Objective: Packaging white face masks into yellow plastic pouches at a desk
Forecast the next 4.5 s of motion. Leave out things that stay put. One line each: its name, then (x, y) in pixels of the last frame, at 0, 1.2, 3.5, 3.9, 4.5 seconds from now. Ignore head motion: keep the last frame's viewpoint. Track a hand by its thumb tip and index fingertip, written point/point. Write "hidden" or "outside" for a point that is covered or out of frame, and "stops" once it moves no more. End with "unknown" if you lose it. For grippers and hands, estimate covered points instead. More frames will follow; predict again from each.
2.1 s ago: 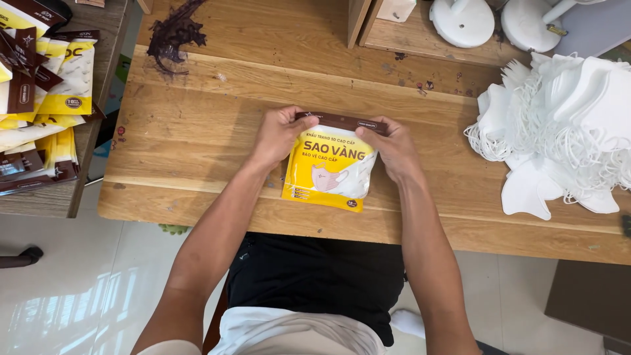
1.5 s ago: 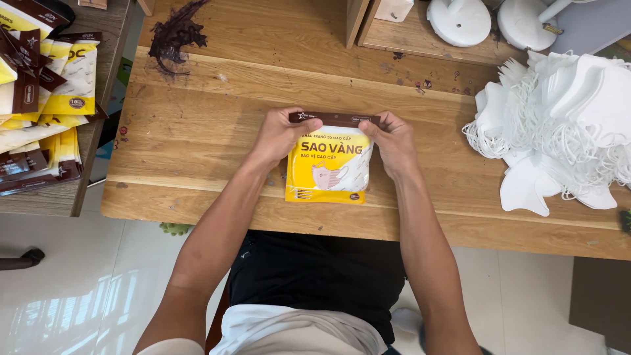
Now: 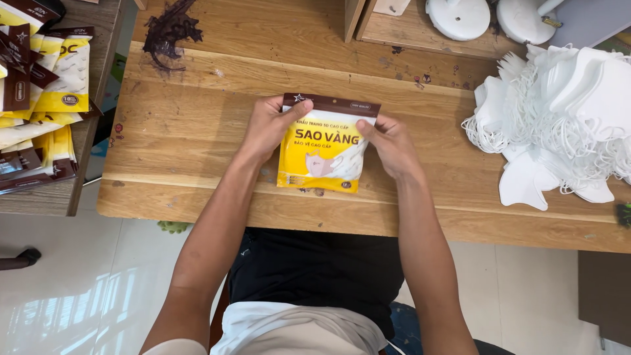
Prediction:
filled yellow mask pouch: (324, 144) (189, 7) outside stops
white face mask: hidden hidden (617, 89) outside (386, 121)
left hand: (314, 107)/(313, 114) (232, 39)/(218, 8) unknown
right hand: (356, 124)/(351, 120) (350, 120)/(344, 119) (605, 96)/outside outside (410, 102)/(415, 91)

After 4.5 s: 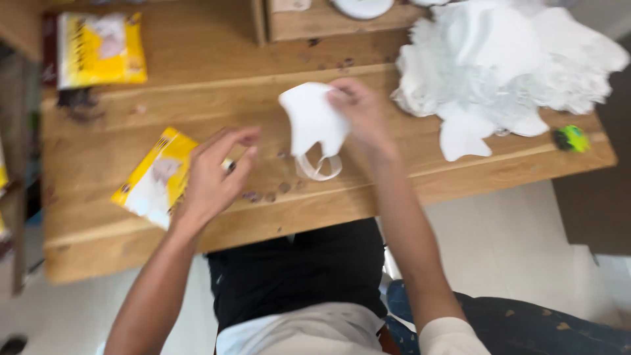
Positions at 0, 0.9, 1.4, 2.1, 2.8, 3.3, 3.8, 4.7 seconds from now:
white face mask: (314, 118) (289, 107) (282, 109) (273, 116) (282, 126) (281, 124) (282, 125) (273, 116)
white face mask: hidden hidden hidden hidden (505, 40) (506, 39) (507, 39) (285, 96)
left hand: (249, 148)/(255, 131) (273, 102)/(261, 91) (267, 102)/(275, 87) (269, 108)/(279, 84) (261, 97)/(292, 98) (258, 95)/(291, 96) (258, 95)/(293, 98) (256, 96)/(290, 87)
right hand: (330, 94)/(332, 83) (313, 94)/(312, 95) (282, 134)/(286, 130) (415, 58)/(410, 55) (496, 42)/(521, 30) (496, 40)/(527, 27) (496, 42)/(531, 27) (292, 111)/(284, 99)

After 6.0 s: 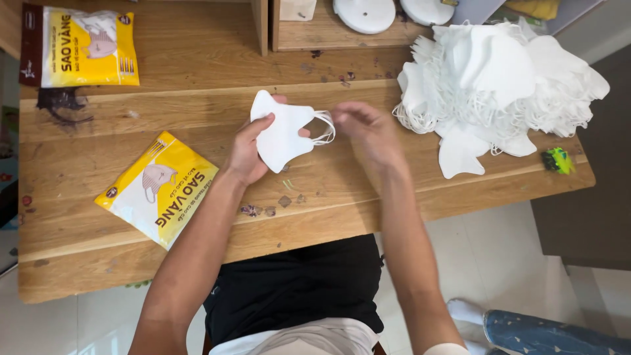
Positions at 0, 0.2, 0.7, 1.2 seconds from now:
white face mask: hidden hidden (513, 58) (462, 80)
left hand: (277, 114)/(290, 99) (275, 116)/(287, 104) (271, 108)/(293, 107) (266, 102)/(290, 101)
right hand: (343, 111)/(342, 102) (470, 57)/(472, 45) (498, 70)/(533, 54) (473, 82)/(487, 89)

